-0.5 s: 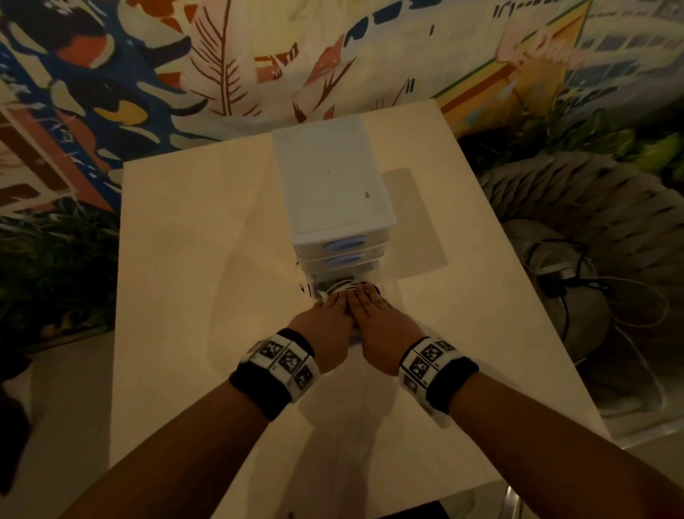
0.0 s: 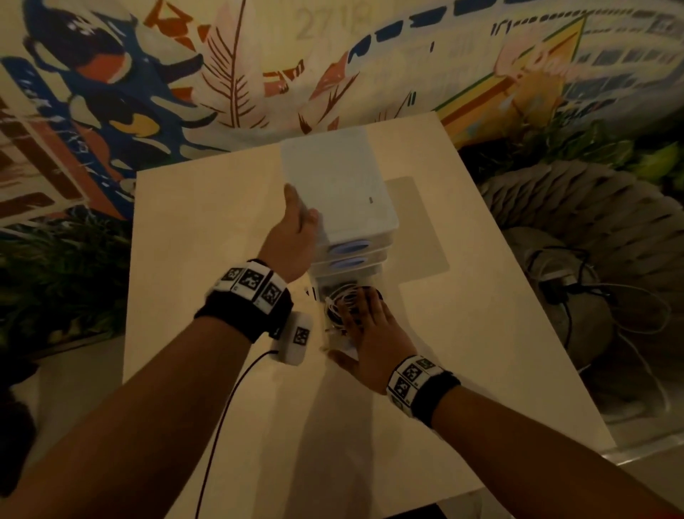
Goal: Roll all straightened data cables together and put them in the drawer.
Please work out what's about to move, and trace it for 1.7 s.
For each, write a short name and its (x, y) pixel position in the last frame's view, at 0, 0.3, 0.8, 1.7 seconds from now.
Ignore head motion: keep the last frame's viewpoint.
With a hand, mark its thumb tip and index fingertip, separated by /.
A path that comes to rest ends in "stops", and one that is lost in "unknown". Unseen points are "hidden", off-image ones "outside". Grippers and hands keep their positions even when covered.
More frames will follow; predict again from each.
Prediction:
clear plastic drawer with blue handle: (352, 315) (352, 315) (354, 314) (353, 298)
right hand: (330, 351)/(341, 300) (329, 350)/(341, 299) (359, 344)/(359, 331) (372, 328)/(362, 317)

